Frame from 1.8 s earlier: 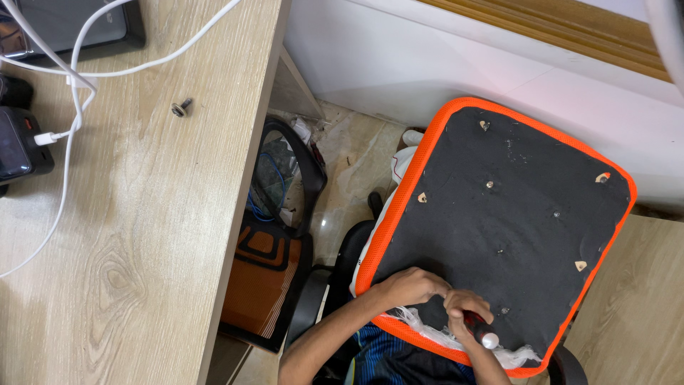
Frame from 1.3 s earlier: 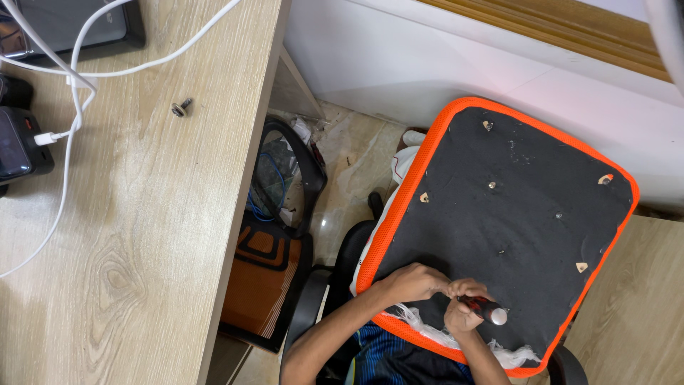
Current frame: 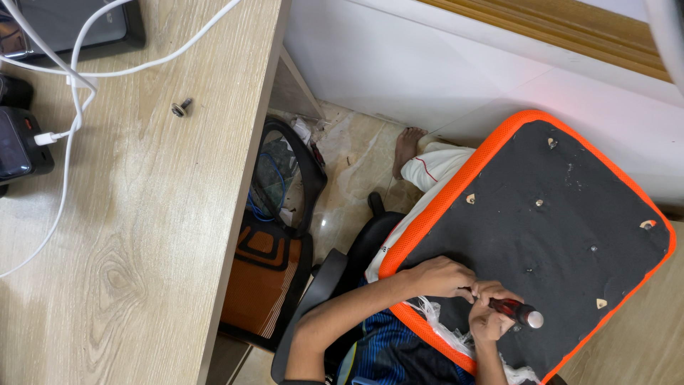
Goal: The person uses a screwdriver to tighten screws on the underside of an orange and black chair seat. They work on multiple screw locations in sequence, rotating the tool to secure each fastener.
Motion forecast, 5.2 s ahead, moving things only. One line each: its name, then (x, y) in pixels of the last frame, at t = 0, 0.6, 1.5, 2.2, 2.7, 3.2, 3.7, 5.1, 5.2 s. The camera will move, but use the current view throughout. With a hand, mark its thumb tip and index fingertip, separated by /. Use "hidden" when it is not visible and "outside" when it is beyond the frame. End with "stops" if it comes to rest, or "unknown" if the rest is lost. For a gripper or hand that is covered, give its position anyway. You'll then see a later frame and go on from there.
orange and black chair seat: (528, 251) (527, 251) (511, 238) (512, 240) (513, 242) (516, 240) (526, 248) stops
red and black screwdriver: (510, 308) (502, 299) (499, 281) (503, 295) (580, 273) (621, 298) (616, 315) (546, 284) (541, 286)
left hand: (469, 303)/(468, 290) (463, 295)/(463, 292) (457, 291)/(453, 284) (454, 290)/(453, 288) (447, 240)/(430, 207) (444, 228)/(415, 197) (459, 223)/(431, 184) (462, 272)/(479, 269) (460, 270)/(477, 271)
right hand: (497, 311)/(497, 295) (490, 300)/(491, 287) (491, 293)/(480, 277) (499, 308)/(477, 292) (556, 268)/(554, 268) (599, 287)/(599, 293) (596, 300)/(604, 300) (518, 272)/(514, 275) (518, 275)/(516, 276)

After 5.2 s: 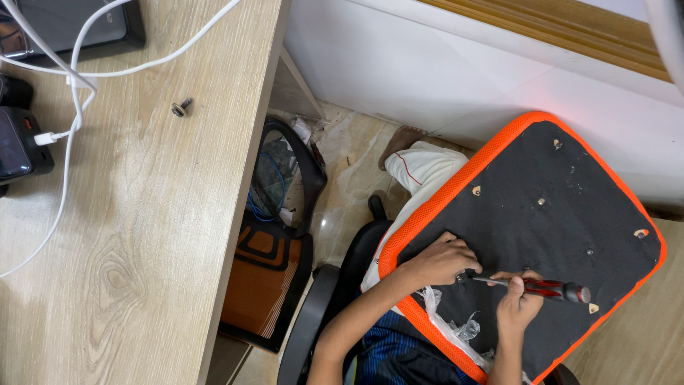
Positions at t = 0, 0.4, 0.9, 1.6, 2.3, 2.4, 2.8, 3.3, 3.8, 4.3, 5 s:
red and black screwdriver: (541, 288) (531, 291) (527, 298) (519, 298) (512, 304) (511, 302) (511, 304) (507, 302) (509, 302) (510, 305) (510, 298)
left hand: (460, 271)/(477, 272) (459, 283)/(474, 282) (463, 291)/(472, 284) (464, 286)/(466, 281) (462, 289)/(463, 284) (464, 291)/(464, 282) (463, 290)/(469, 282) (461, 288)/(463, 283) (462, 290)/(465, 283) stops
right hand: (517, 277)/(516, 278) (508, 280)/(507, 286) (501, 289)/(503, 288) (496, 297)/(507, 280) (486, 301)/(500, 287) (491, 302)/(503, 286) (487, 302)/(501, 286) (487, 302)/(494, 285) (488, 304)/(495, 285) (481, 301)/(490, 287) (489, 299)/(496, 284)

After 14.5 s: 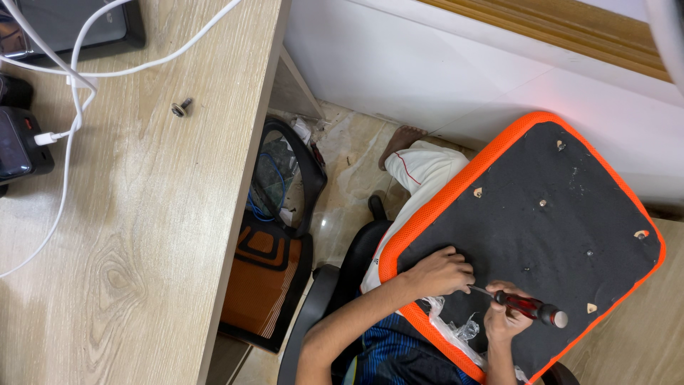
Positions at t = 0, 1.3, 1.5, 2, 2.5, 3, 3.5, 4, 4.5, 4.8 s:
red and black screwdriver: (523, 305) (513, 313) (514, 311) (515, 313) (515, 314) (509, 318) (509, 317) (514, 311) (516, 311) (509, 314)
right hand: (495, 304)/(506, 290) (491, 311)/(496, 293) (494, 310)/(499, 291) (491, 311)/(498, 293) (486, 309)/(496, 294) (479, 308)/(492, 294) (483, 310)/(495, 295) (489, 308)/(504, 291) (494, 310)/(503, 291) (488, 308)/(499, 293)

